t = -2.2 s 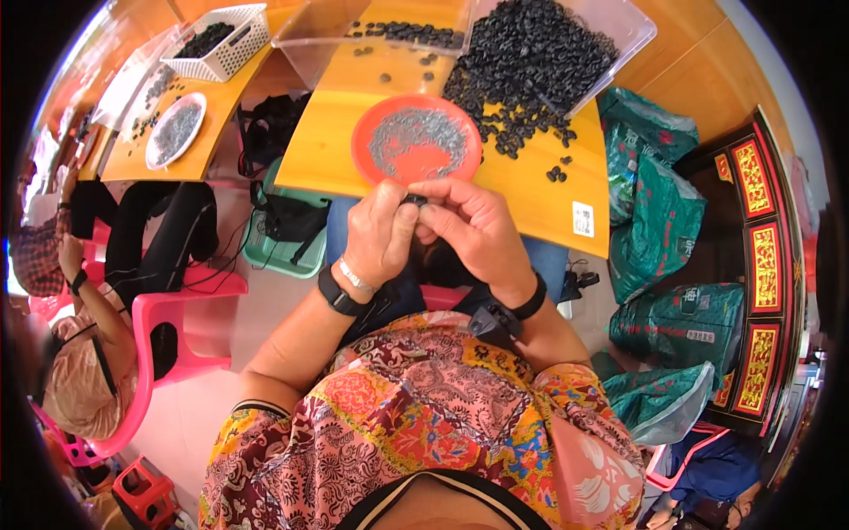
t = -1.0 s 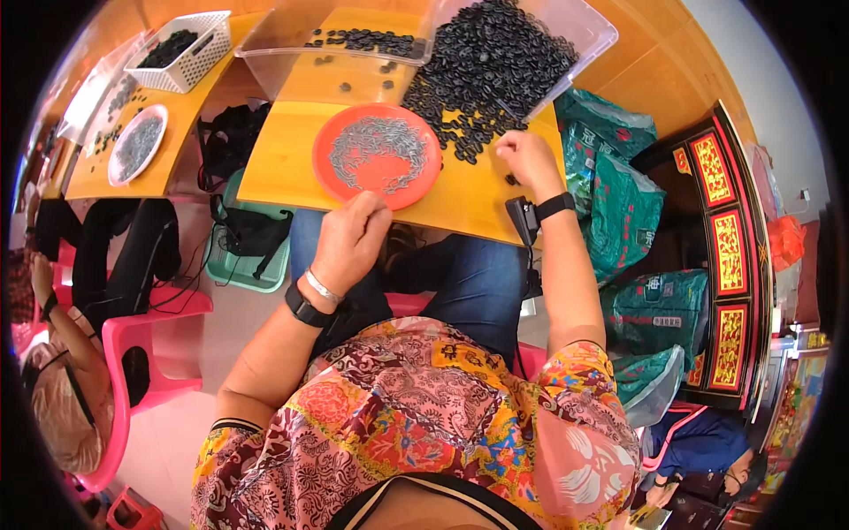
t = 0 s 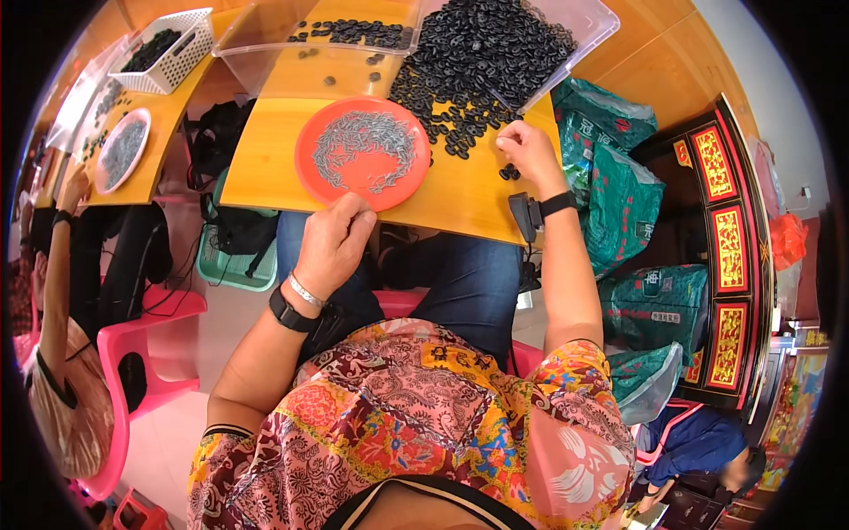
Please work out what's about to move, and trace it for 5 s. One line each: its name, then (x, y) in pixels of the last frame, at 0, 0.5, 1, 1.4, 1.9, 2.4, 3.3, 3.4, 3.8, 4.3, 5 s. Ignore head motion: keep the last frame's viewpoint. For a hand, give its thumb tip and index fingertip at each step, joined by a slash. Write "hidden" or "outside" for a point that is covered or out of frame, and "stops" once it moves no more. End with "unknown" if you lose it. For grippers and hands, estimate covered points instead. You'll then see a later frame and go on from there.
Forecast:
small black plastic insert: hidden hidden hidden (362, 197) (339, 186) (328, 180) (350, 192) (352, 194) (354, 196) stops
left hand: (370, 215)/(363, 215) (365, 204)/(373, 221) (352, 199)/(362, 208) (360, 201)/(367, 208) (332, 188)/(340, 194) (319, 181)/(328, 189) (347, 196)/(351, 201) (350, 197)/(354, 203) (353, 200)/(356, 205) (354, 204)/(355, 210) (357, 205)/(359, 211)
right hand: (498, 145)/(501, 143) (390, 204)/(387, 196) (368, 205)/(363, 193) (375, 200)/(377, 201) (374, 161)/(373, 154) (367, 156)/(370, 154) (372, 166)/(367, 167) (369, 174)/(365, 174) (367, 184)/(366, 186) (371, 188)/(369, 190) (371, 191)/(372, 192)

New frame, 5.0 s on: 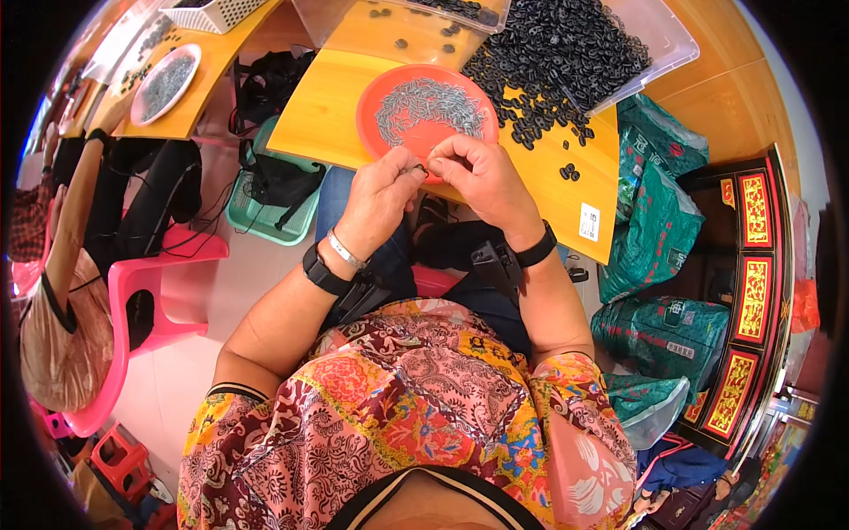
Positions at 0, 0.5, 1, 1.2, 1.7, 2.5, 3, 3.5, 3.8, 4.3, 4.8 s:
black oval plastic shell: hidden hidden hidden hidden hidden hidden (489, 150) (437, 165) stops
left hand: (419, 174)/(418, 180) (417, 172)/(419, 183) (408, 165)/(411, 174) (405, 160)/(407, 169) (406, 165)/(409, 172) (410, 166)/(414, 176) (412, 167)/(414, 177) (419, 174)/(422, 182) stops
right hand: (436, 163)/(436, 164) (429, 164)/(430, 169) (542, 146)/(543, 142) (581, 169)/(584, 169) (557, 169)/(563, 166) (525, 154)/(526, 146) (499, 153)/(499, 147) (455, 167)/(450, 164) (451, 167)/(453, 164) (449, 167)/(449, 161) (451, 167)/(444, 160)

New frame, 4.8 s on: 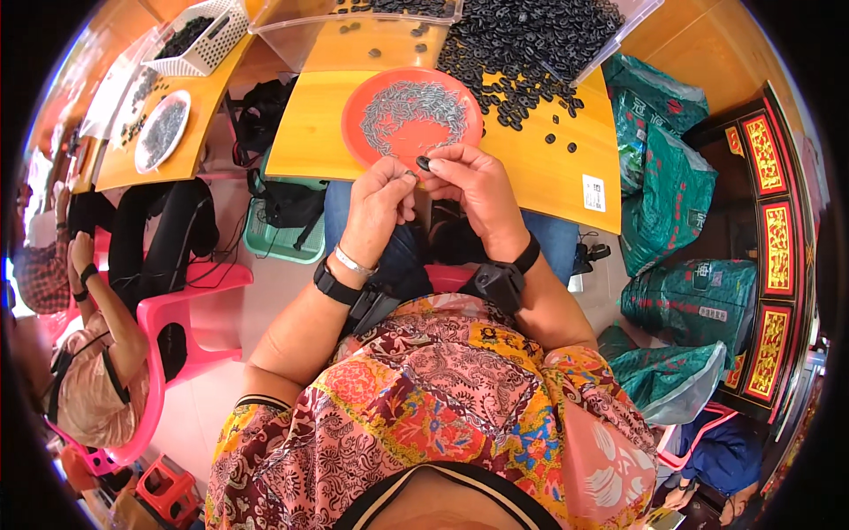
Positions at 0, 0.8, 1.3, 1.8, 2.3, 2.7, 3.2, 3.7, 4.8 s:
right hand: (438, 162)/(431, 156) (435, 167)/(425, 154) (434, 164)/(429, 157) (442, 160)/(441, 155) (436, 162)/(436, 158) (437, 161)/(435, 155) (431, 165)/(430, 159) (425, 171)/(421, 162) (428, 179)/(422, 155)

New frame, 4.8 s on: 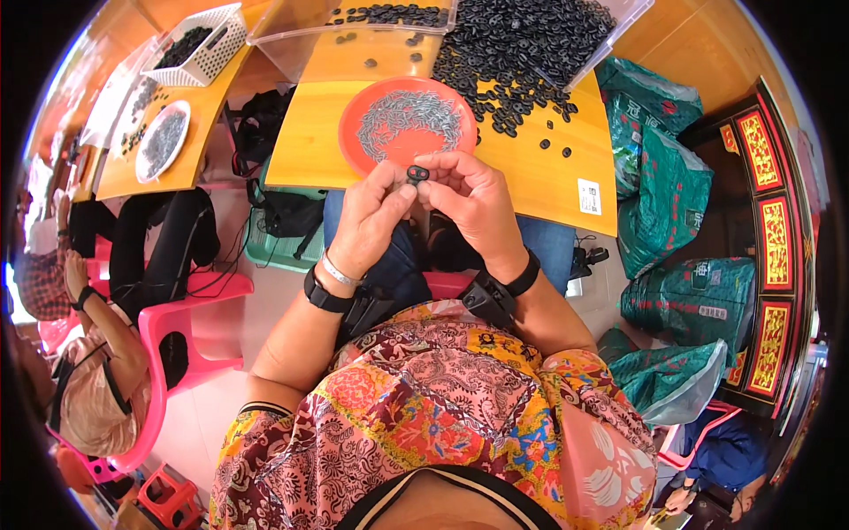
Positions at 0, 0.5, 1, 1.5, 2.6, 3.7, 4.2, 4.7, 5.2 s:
left hand: (408, 189)/(407, 192) (409, 196)/(405, 171) (405, 199)/(401, 172) (408, 197)/(408, 181) (395, 186)/(394, 182) (371, 183)/(377, 186) (390, 185)/(396, 191) (389, 187)/(396, 198) (370, 179)/(380, 187)
right hand: (425, 188)/(420, 164) (426, 194)/(414, 166) (422, 196)/(409, 168) (423, 195)/(413, 177) (575, 112)/(574, 111) (540, 130)/(537, 125) (395, 174)/(388, 175) (412, 181)/(406, 177) (412, 145)/(414, 145)

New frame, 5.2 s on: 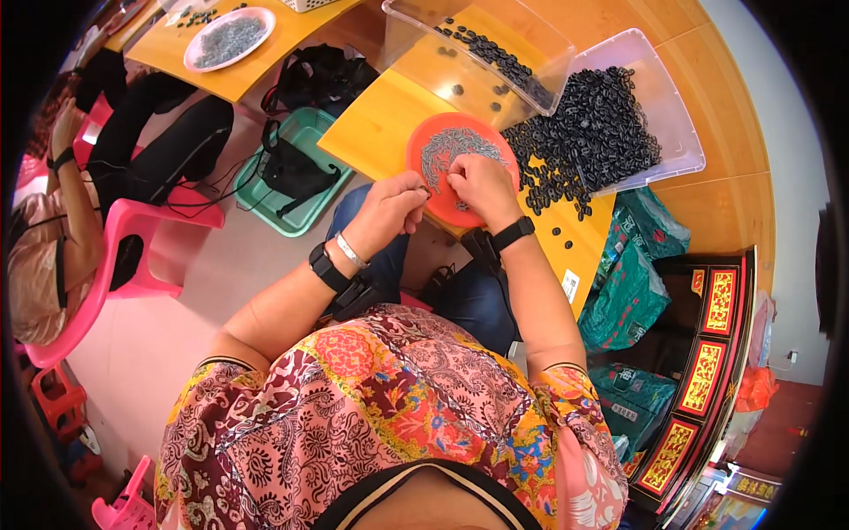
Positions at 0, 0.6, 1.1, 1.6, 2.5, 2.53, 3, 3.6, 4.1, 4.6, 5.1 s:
black oval plastic shell: (556, 231) (556, 231) (556, 231) (556, 231) (556, 231) (555, 230) (548, 223) (535, 218) (489, 208) (447, 198) (435, 198)
left hand: (420, 193)/(424, 204) (421, 194)/(421, 205) (426, 200)/(427, 209) (429, 209)/(425, 216) (417, 198)/(416, 210) (416, 196)/(415, 209) (416, 198)/(414, 209) (417, 199)/(416, 211) (425, 205)/(423, 215) stops
right hand: (457, 178)/(457, 178) (468, 190)/(463, 185) (445, 199)/(439, 197) (446, 203)/(443, 200) (510, 206)/(509, 200) (526, 210)/(527, 205) (543, 226)/(551, 225) (536, 224)/(537, 212) (493, 214)/(490, 196) (455, 201)/(449, 189) (435, 212)/(434, 195)

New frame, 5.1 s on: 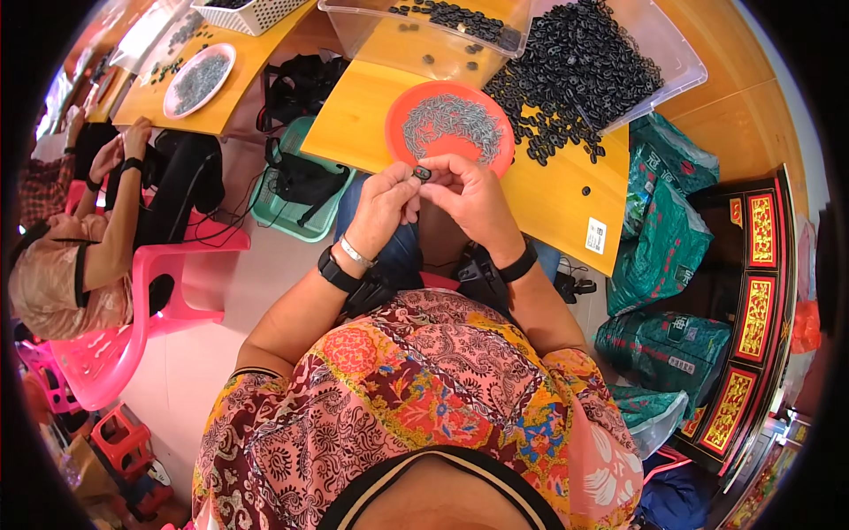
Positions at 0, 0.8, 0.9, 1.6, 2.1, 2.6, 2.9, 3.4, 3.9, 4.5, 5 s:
black oval plastic shell: (422, 172) (433, 180) (434, 181) (436, 186) (433, 186) (438, 188) (436, 191) (432, 192) (429, 193) (420, 174) hidden
small black plastic insert: (417, 179) (425, 189) (425, 189) (426, 197) (423, 195) (428, 197) (427, 200) (424, 201) hidden hidden hidden
left hand: (415, 181)/(416, 195) (421, 191)/(419, 175) (421, 192)/(420, 176) (421, 201)/(419, 178) (424, 200)/(421, 177) (427, 201)/(426, 178) (430, 205)/(426, 184) (426, 208)/(424, 182) (423, 203)/(422, 186) (418, 192)/(422, 175) (422, 188)/(422, 173)
right hand: (426, 186)/(421, 169) (437, 196)/(432, 174) (437, 199)/(432, 176) (441, 201)/(433, 177) (439, 200)/(427, 173) (442, 199)/(431, 176) (444, 200)/(431, 180) (440, 204)/(427, 182) (437, 204)/(426, 186) (435, 170)/(428, 157) (582, 93)/(578, 85)

